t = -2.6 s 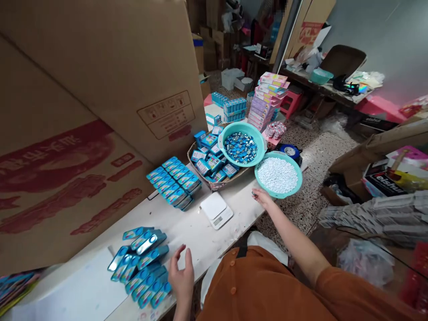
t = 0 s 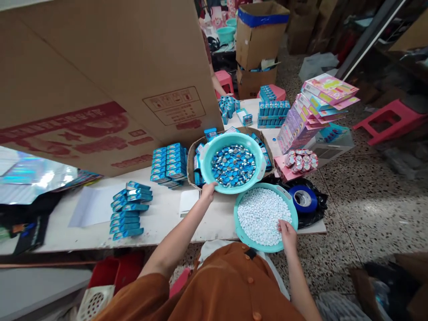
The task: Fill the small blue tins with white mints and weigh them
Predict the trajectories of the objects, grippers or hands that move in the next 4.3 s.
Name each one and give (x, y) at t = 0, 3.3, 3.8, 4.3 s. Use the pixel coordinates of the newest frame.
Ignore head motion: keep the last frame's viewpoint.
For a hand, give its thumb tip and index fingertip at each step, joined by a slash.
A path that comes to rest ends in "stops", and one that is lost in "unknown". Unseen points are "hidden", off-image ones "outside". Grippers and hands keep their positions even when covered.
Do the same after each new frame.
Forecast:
teal basin of blue and silver lids: (233, 162) (186, 186) (146, 151) (152, 158)
left hand: (217, 184)/(215, 180) (155, 222)/(155, 216) (146, 174)/(149, 168) (145, 182)/(152, 184)
right hand: (280, 221)/(278, 222) (241, 223)/(235, 221) (260, 252)/(254, 246) (265, 219)/(264, 218)

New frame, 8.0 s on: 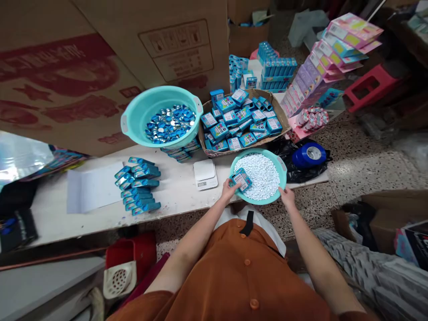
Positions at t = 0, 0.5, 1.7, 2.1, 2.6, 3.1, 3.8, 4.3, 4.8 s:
small blue tin: (241, 180) (238, 183) (243, 187) (252, 183) (258, 183) (259, 179) (258, 174) (256, 173) (259, 171)
left hand: (241, 184)/(235, 183) (241, 189)/(233, 187) (233, 177)/(250, 180) (255, 189)/(250, 180) (261, 189)/(260, 179) (262, 184)/(259, 175) (263, 179)/(259, 170) (261, 177)/(256, 168) (264, 175)/(258, 167)
right hand: (279, 188)/(278, 186) (272, 172)/(272, 168) unknown

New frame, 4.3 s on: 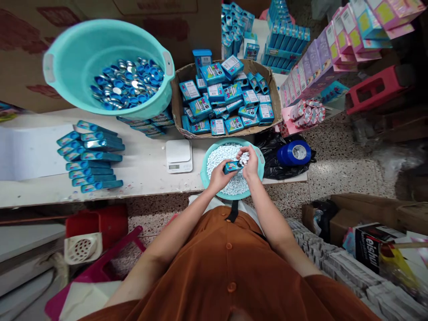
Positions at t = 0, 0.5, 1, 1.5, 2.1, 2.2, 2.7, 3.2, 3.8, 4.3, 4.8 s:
small blue tin: (233, 167) (236, 165) (233, 166) (226, 169) (222, 171) (220, 171) (227, 168) (232, 173) (235, 173) stops
left hand: (237, 171)/(233, 161) (240, 171)/(236, 161) (238, 172)/(235, 162) (231, 173)/(230, 162) (226, 176)/(220, 167) (225, 176)/(221, 167) (230, 173)/(226, 164) (233, 178)/(232, 169) (237, 180)/(239, 169) stops
right hand: (253, 145)/(243, 151) (258, 144)/(246, 154) (257, 148)/(240, 154) (231, 164)/(226, 156) (237, 157)/(241, 149) (233, 159)/(238, 151) (244, 152)/(241, 158) (259, 152)/(254, 157) (261, 154)/(251, 160) (264, 156)/(252, 162) (265, 154)/(258, 167)

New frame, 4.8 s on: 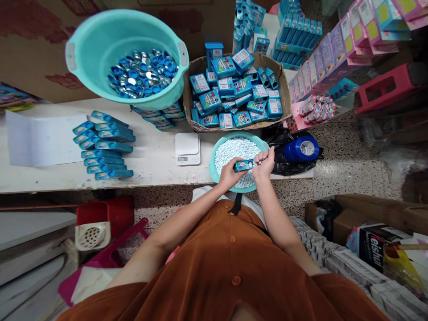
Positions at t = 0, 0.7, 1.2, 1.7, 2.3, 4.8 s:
left hand: (247, 170)/(245, 161) (247, 165)/(242, 157) (239, 168)/(235, 160) (242, 174)/(242, 163) (246, 176)/(247, 165) unknown
right hand: (274, 145)/(267, 158) (272, 151)/(269, 160) (270, 154)/(267, 158) (269, 149)/(263, 156) (273, 153)/(260, 158) unknown

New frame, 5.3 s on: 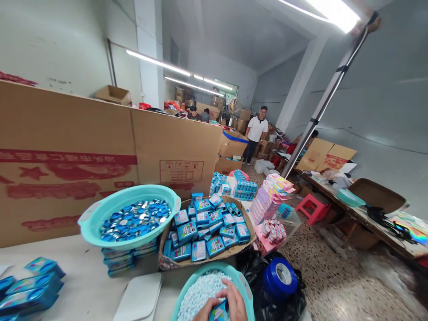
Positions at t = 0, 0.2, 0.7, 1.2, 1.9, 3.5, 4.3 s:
small blue tin: hidden hidden (215, 309) (158, 310) (139, 292) (143, 284) (143, 284)
right hand: (230, 287)/(223, 283) (222, 286)/(216, 300) (225, 278)/(221, 272) (243, 295)/(231, 301) (237, 318)/outside unknown

